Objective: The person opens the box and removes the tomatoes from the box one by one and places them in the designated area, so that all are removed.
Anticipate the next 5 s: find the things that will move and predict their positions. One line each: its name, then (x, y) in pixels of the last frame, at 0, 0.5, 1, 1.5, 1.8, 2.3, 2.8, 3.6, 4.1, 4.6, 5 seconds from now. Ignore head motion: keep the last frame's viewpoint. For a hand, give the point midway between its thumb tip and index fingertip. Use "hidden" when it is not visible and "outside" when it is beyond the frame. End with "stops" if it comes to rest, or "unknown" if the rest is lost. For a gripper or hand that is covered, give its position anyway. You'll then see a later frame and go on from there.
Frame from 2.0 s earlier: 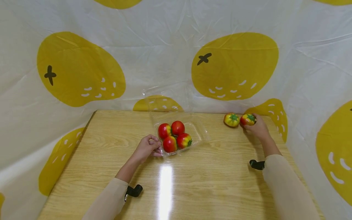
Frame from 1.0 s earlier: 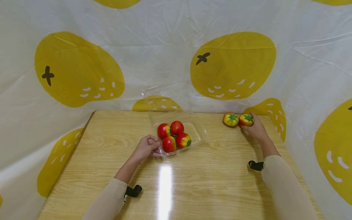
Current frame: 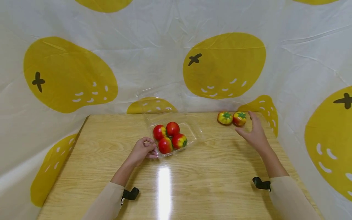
red and yellow tomato: (179, 141) (179, 141) (179, 141) (179, 141) (180, 142) (180, 142) (180, 141) (191, 132) (208, 125) (230, 119) (246, 115)
right hand: (247, 119) (218, 124) (194, 133) (185, 139) (183, 142) (182, 142) (182, 142) (194, 132) (211, 125) (234, 118) (251, 113)

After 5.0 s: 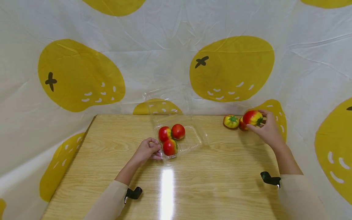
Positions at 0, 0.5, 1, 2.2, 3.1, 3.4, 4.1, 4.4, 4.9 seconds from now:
red and yellow tomato: (252, 119) (264, 117) (265, 122) (262, 124) stops
right hand: (258, 117) (268, 114) (272, 119) (270, 122) (274, 124) (277, 123) (250, 118) (229, 121) (201, 126)

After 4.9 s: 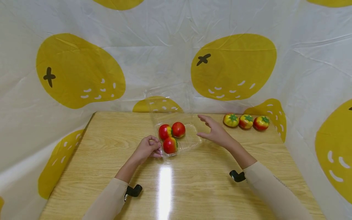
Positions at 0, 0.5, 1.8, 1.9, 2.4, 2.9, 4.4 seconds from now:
red and yellow tomato: (178, 130) (178, 130) (179, 129) (179, 129) (181, 127) (188, 120) (232, 123)
right hand: (202, 125) (187, 128) (182, 130) (182, 130) (184, 128) (192, 120) (233, 123)

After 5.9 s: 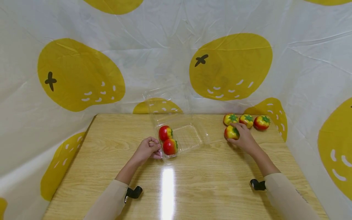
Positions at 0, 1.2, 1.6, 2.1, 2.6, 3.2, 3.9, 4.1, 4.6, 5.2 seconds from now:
right hand: (234, 133) (240, 128) (231, 125) (206, 128) (187, 138) (176, 145) (174, 147) (174, 147) (174, 146) (175, 143)

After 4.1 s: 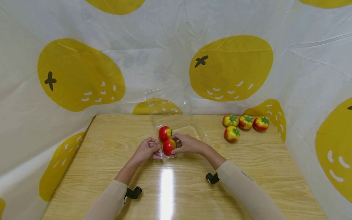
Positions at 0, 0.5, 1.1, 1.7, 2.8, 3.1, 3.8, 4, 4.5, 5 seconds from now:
red and yellow tomato: (169, 147) (170, 146) (170, 145) (181, 137) (232, 123) (246, 125) (251, 133) stops
right hand: (174, 147) (174, 146) (175, 144) (185, 136) (236, 123) (248, 124) (253, 132) stops

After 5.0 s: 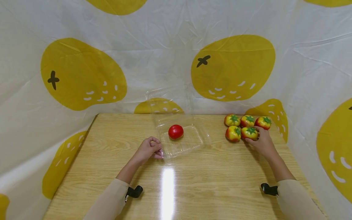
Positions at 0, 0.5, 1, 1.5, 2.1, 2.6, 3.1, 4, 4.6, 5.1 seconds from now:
red and yellow tomato: (175, 132) (175, 132) (175, 132) (175, 132) (175, 132) (175, 132) (176, 131) (179, 128) (187, 123) (199, 122)
right hand: (254, 133) (258, 130) (247, 125) (214, 123) (189, 127) (181, 131) (179, 132) (181, 128) (189, 123) (202, 120)

